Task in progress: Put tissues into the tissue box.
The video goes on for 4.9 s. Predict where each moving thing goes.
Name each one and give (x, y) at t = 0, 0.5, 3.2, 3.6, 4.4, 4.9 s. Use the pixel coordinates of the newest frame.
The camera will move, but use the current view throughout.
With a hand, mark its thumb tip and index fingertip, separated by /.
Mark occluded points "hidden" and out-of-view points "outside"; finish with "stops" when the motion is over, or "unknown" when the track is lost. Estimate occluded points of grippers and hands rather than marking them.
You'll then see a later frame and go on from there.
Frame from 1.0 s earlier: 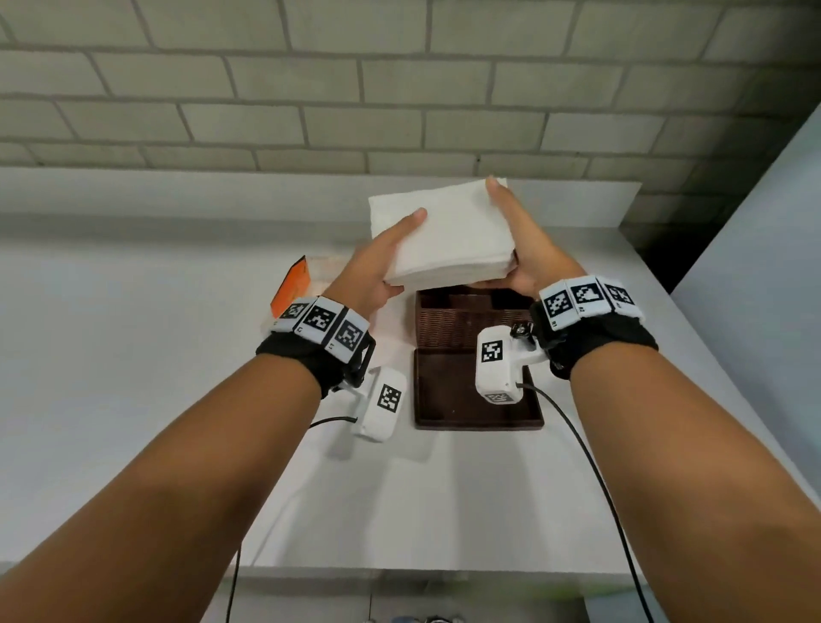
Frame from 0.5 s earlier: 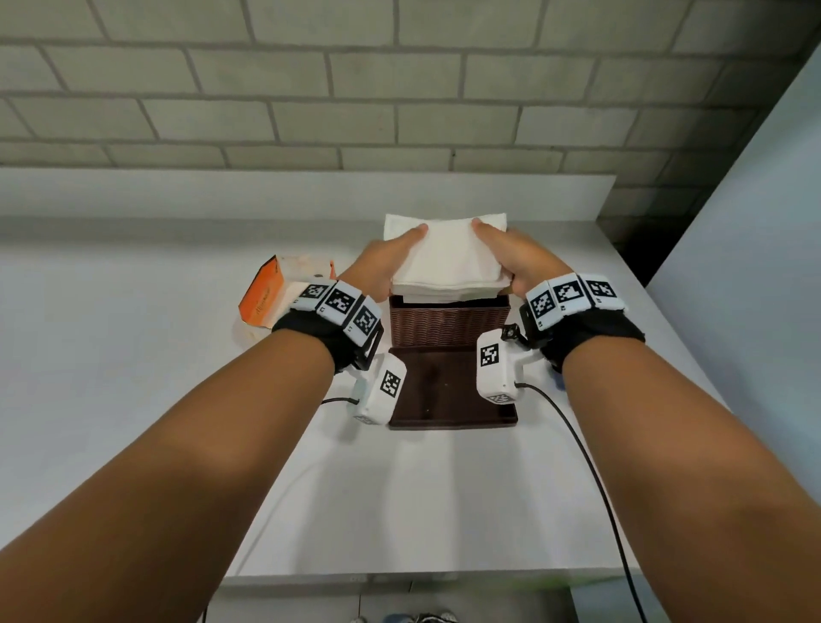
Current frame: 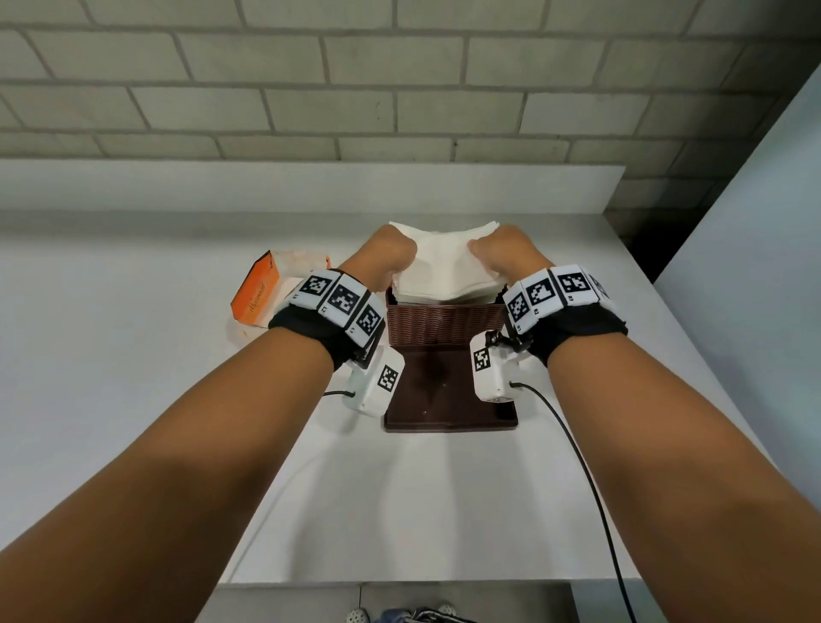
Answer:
stack of white tissues: (444, 265) (442, 276) (404, 281) stops
stack of white tissues: (283, 292) (283, 292) hidden hidden hidden (394, 189)
right hand: (483, 248)/(482, 258) (478, 267)/(482, 275) unknown

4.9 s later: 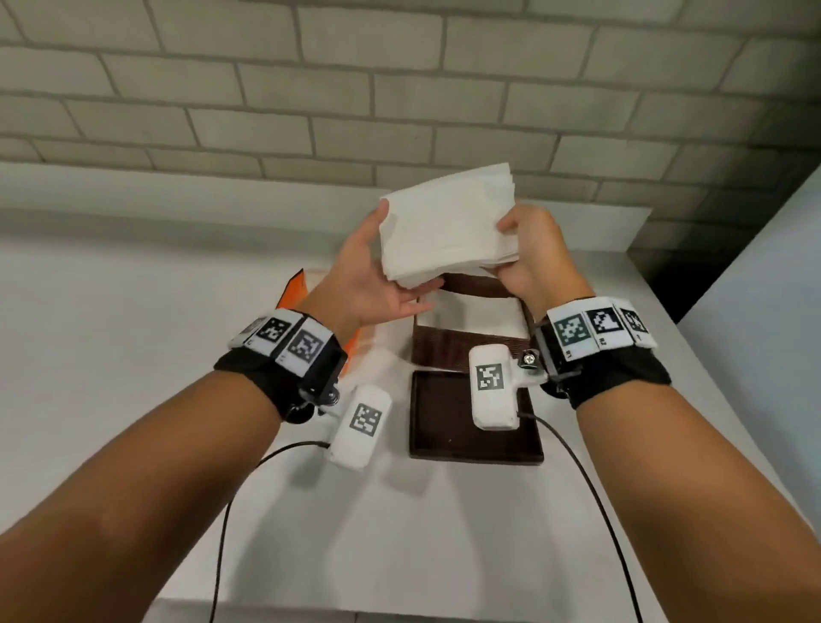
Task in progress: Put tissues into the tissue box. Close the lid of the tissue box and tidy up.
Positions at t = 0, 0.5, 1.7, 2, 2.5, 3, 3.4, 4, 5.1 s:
stack of white tissues: (448, 225) (484, 296) (478, 303) (483, 315) (483, 315) (483, 315) (483, 315) hidden hidden
dark brown tissue box lid: (472, 417) (472, 417) (472, 417) (475, 417) (478, 413) (490, 289) (478, 282) (475, 295) (474, 300)
left hand: (395, 208)/(428, 248) (443, 291)/(452, 296) (444, 324)/(444, 310) (408, 418)/(435, 405) (414, 416)/(423, 411) (423, 264)/(434, 280) (428, 258)/(421, 282) (424, 275)/(408, 292) (452, 287)/(439, 259)
right hand: (494, 233)/(487, 213) (518, 293)/(530, 269) (523, 306)/(515, 301) (547, 410)/(519, 407) (543, 431)/(527, 422) (558, 280)/(542, 288) (540, 279)/(539, 292) (529, 288)/(529, 306) (492, 289)/(503, 267)

